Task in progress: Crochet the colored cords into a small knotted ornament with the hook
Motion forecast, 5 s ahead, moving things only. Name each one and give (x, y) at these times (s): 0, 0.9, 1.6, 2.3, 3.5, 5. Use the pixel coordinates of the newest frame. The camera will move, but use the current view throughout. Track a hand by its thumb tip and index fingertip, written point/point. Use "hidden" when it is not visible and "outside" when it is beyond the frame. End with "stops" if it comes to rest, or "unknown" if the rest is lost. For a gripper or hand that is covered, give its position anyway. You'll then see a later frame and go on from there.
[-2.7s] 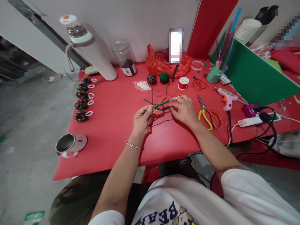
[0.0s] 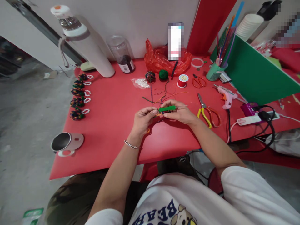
green-handled crochet hook: (169, 109) (173, 114) (173, 107) (175, 107) (174, 107) (175, 112)
left hand: (161, 111)/(156, 110) (161, 112)/(155, 100) (159, 115)/(158, 108) (157, 116)/(157, 109) (158, 117)/(158, 109) (157, 114)/(156, 108)
right hand: (163, 116)/(162, 108) (162, 111)/(160, 110) (166, 105)/(162, 110) (167, 104)/(164, 110) (166, 103)/(164, 109) (164, 110)/(162, 114)

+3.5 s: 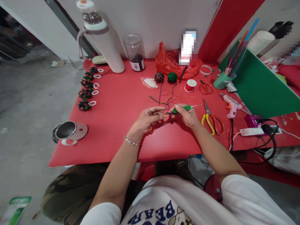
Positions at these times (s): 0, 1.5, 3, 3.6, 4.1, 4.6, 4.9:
green-handled crochet hook: (182, 109) (182, 115) (180, 112) (174, 120) (179, 116) (180, 114) (181, 114)
left hand: (165, 118)/(165, 110) (164, 115)/(163, 109) (165, 115)/(164, 107) (166, 111)/(162, 103) (163, 113)/(162, 106) (161, 114)/(161, 108) (161, 114)/(161, 108)
right hand: (175, 105)/(171, 110) (172, 111)/(168, 115) (170, 111)/(166, 111) (165, 115)/(160, 111) (168, 118)/(163, 113) (171, 116)/(166, 113) (172, 115)/(167, 114)

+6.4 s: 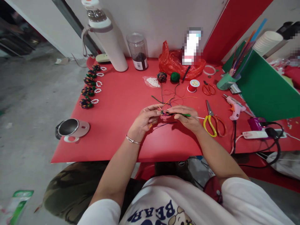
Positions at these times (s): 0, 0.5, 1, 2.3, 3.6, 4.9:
green-handled crochet hook: (183, 115) (184, 112) (177, 120) (178, 119) (183, 109) (183, 110)
left hand: (161, 114)/(163, 107) (164, 115)/(164, 108) (167, 112)/(165, 104) (169, 112)/(165, 103) (166, 114)/(165, 109) (166, 116)/(166, 108)
right hand: (173, 117)/(169, 113) (177, 112)/(169, 112) (167, 118)/(164, 111) (168, 117)/(165, 112) (181, 106)/(173, 108) (179, 107)/(172, 109)

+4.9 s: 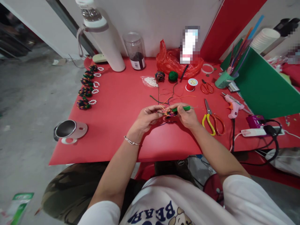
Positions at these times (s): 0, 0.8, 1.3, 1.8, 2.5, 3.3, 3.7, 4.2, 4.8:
green-handled crochet hook: (181, 109) (181, 113) (180, 114) (180, 114) (176, 119) (180, 112) (176, 118) (180, 115) (183, 112)
left hand: (164, 116)/(164, 108) (162, 113)/(161, 106) (161, 112)/(161, 106) (161, 112)/(161, 106) (161, 111)/(160, 104) (165, 114)/(165, 107) (166, 109)/(161, 103) (162, 112)/(162, 105) (162, 113)/(161, 108)
right hand: (177, 106)/(170, 109) (171, 110)/(167, 112) (170, 113)/(165, 114) (169, 113)/(165, 114) (166, 117)/(162, 112) (170, 111)/(165, 111) (166, 114)/(162, 112) (169, 116)/(164, 112) (174, 112)/(169, 113)

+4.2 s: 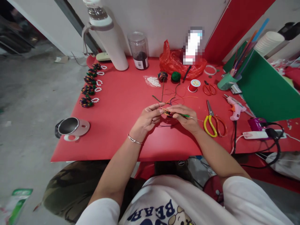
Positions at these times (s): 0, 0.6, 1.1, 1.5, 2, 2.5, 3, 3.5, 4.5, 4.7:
green-handled crochet hook: (183, 116) (186, 113) (177, 118) (185, 114) (187, 111) (177, 118) (183, 113) (185, 112) (183, 110) (185, 109)
left hand: (165, 111)/(165, 105) (165, 113)/(164, 108) (169, 110)/(166, 103) (163, 114)/(165, 108) (162, 116)/(165, 110) (169, 112)/(167, 105) (165, 114)/(166, 107) (160, 116)/(165, 107) (168, 113)/(167, 107) (167, 113)/(166, 107)
right hand: (171, 116)/(167, 112) (177, 112)/(172, 113) (168, 115)/(164, 111) (174, 115)/(170, 113) (179, 111)/(172, 113) (169, 115)/(165, 110) (173, 113)/(169, 111) (175, 113)/(171, 112) (177, 109)/(170, 108) (180, 107)/(171, 107)

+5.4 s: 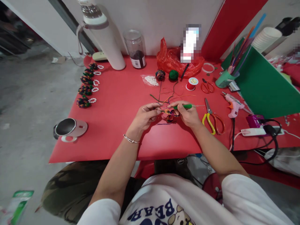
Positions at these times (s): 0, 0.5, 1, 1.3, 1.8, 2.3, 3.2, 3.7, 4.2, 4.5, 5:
green-handled crochet hook: (183, 107) (183, 108) (182, 108) (183, 108) (182, 109) (181, 111) (180, 113) (174, 119) (179, 116) (184, 111) (180, 110)
right hand: (177, 104)/(170, 107) (176, 105)/(169, 107) (176, 105)/(170, 107) (177, 105)/(171, 109) (175, 106)/(169, 110) (172, 109)/(167, 112) (170, 111)/(167, 114) (165, 118)/(161, 114) (168, 115)/(164, 112) (175, 109)/(169, 111) (174, 107)/(168, 109)

